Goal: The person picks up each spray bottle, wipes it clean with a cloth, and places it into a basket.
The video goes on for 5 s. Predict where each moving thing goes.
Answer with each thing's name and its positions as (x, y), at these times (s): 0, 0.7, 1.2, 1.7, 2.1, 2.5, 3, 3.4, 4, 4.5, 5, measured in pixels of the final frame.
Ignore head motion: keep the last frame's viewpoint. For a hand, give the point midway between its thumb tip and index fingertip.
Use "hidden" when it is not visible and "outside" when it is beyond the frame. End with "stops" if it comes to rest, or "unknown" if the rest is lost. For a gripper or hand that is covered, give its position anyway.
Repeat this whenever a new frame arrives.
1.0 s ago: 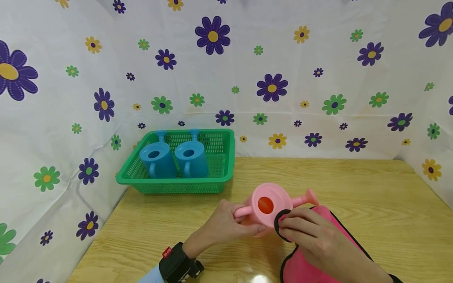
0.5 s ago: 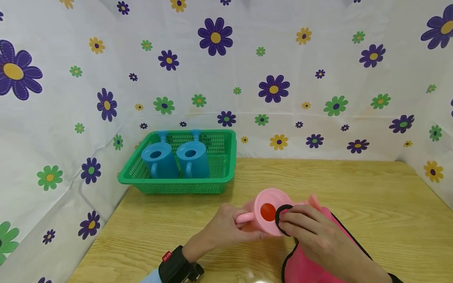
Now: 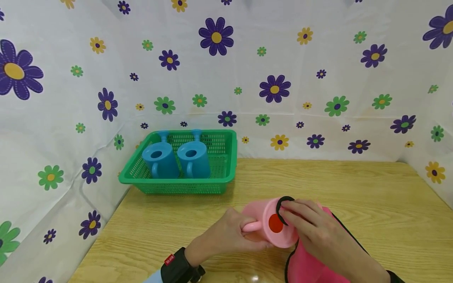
pink watering can: (271, 221) (270, 217) (269, 211) (270, 216) (285, 226) (283, 230) (284, 232) (284, 231) (280, 226) (279, 225) (284, 231)
pink cloth with black trim: (315, 258) (314, 258) (316, 254) (356, 204) (336, 230) (332, 214) stops
left hand: (248, 237) (252, 233) (244, 224) (246, 235) (254, 243) (251, 246) (251, 248) (251, 249) (250, 246) (249, 245) (249, 250)
right hand: (276, 213) (281, 211) (285, 227) (344, 153) (274, 193) (261, 202) (265, 209) (269, 230) (273, 254) (273, 247) (275, 226)

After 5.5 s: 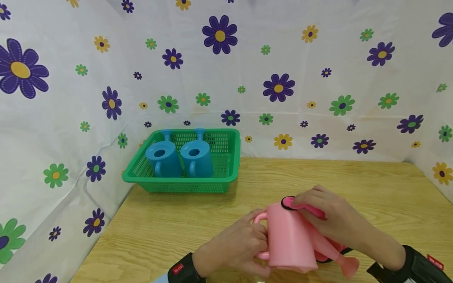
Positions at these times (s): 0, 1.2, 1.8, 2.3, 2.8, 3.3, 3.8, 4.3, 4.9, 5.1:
pink watering can: (290, 236) (280, 224) (279, 222) (278, 223) (284, 231) (287, 233) (284, 232) (279, 227) (275, 222) (276, 222)
pink cloth with black trim: (326, 234) (333, 221) (333, 220) (332, 220) (322, 225) (324, 224) (322, 223) (323, 234) (332, 224) (332, 224)
left hand: (254, 254) (250, 243) (251, 242) (250, 243) (253, 249) (255, 252) (254, 250) (249, 246) (248, 241) (248, 242)
right hand: (284, 207) (290, 236) (288, 244) (285, 240) (289, 215) (291, 206) (295, 212) (295, 233) (298, 245) (298, 244)

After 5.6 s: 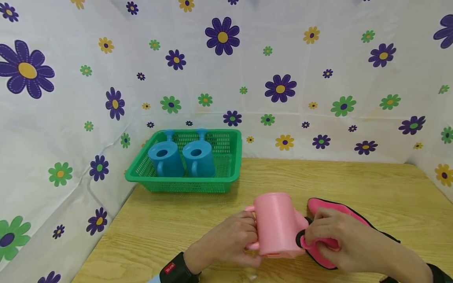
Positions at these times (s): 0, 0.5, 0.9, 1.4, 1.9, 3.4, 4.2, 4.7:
pink watering can: (277, 225) (283, 229) (284, 232) (283, 231) (280, 230) (274, 224) (280, 234) (264, 202)
pink cloth with black trim: (331, 227) (326, 230) (327, 227) (326, 228) (327, 230) (336, 227) (336, 226) (337, 238)
left hand: (248, 245) (251, 248) (252, 250) (252, 250) (250, 248) (245, 243) (249, 251) (238, 223)
right hand: (300, 241) (300, 223) (295, 208) (300, 216) (302, 225) (309, 244) (301, 238) (320, 220)

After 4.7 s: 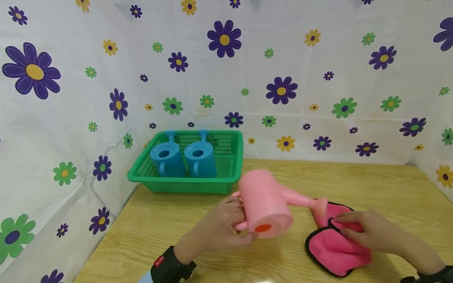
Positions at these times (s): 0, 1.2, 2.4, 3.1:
pink watering can: (265, 203) (224, 161) (219, 162) (217, 162)
pink cloth with black trim: (338, 240) (338, 239) (354, 216) hidden
left hand: (238, 223) (211, 161) (208, 163) unknown
right hand: (321, 221) (322, 223) (346, 204) unknown

